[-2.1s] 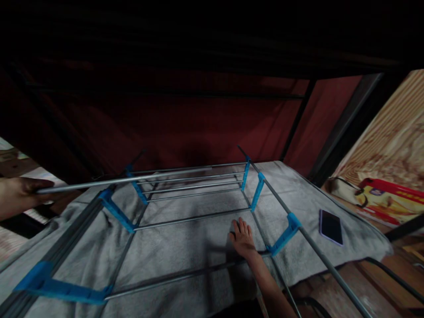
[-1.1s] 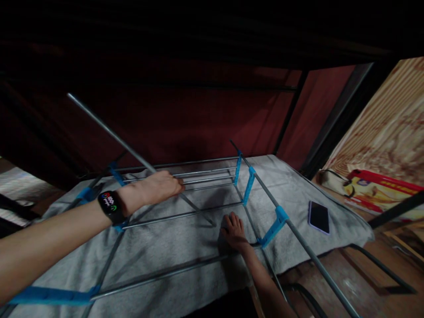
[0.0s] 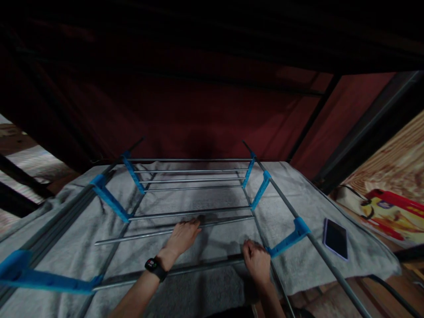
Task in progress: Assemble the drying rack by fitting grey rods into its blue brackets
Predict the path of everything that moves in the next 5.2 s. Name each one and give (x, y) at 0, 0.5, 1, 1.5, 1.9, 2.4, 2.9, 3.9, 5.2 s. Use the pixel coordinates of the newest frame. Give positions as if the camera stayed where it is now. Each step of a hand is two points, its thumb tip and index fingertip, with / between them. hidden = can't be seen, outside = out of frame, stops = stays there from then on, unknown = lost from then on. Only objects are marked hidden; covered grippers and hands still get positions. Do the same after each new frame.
grey metal rod: (178, 230) (192, 238) (184, 241) (184, 243) (194, 244) (196, 242) (201, 226) (198, 218) (186, 212)
left hand: (198, 229)/(199, 228) (200, 241)/(202, 239) (196, 244)/(203, 238) (199, 245)/(203, 239) (202, 247)/(203, 241) (201, 246)/(203, 242) (173, 225)/(178, 226) (166, 218)/(172, 217) (175, 216)/(177, 215)
right hand: (247, 244)/(245, 252) (246, 237)/(245, 230) (250, 227)/(246, 226) (242, 214)/(240, 209) (237, 228)/(237, 220) (234, 240)/(232, 238) unknown

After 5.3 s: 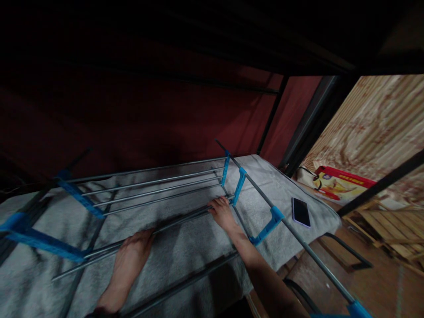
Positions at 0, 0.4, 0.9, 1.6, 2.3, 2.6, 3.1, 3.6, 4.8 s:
grey metal rod: (166, 227) (164, 227) (165, 224) (175, 225) (171, 225) (172, 225) (174, 222) (175, 223) (177, 219)
left hand: (152, 236)/(155, 233) (151, 232)/(154, 228) (151, 230)/(155, 223) (165, 228)/(167, 224) (164, 228)/(168, 223) (164, 229)/(168, 225) (164, 227)/(168, 223) (55, 268)/(58, 266) (21, 247)/(67, 246)
right hand: (209, 209)/(207, 208) (210, 209)/(207, 207) (214, 213)/(205, 205) (215, 216)/(210, 206) (191, 218)/(185, 212) (195, 219)/(190, 213) (198, 215)/(192, 212) (198, 215)/(192, 215) (147, 234)/(135, 233)

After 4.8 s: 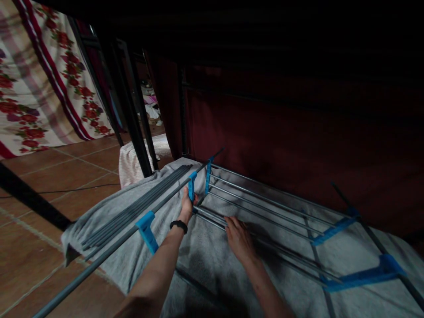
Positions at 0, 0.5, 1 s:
right hand: (229, 228)/(223, 220) (193, 210)/(194, 203) (194, 209)/(192, 209)

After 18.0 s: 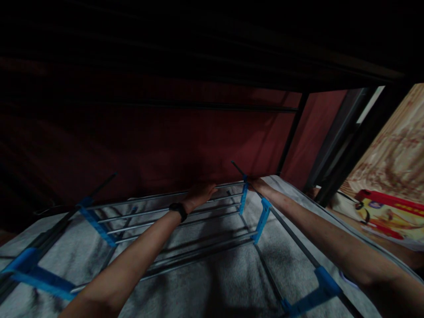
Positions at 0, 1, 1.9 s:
grey metal rod: (189, 191) (184, 193) (178, 195)
left hand: (217, 190)/(216, 190) (217, 192)/(217, 189) (201, 195)/(197, 197)

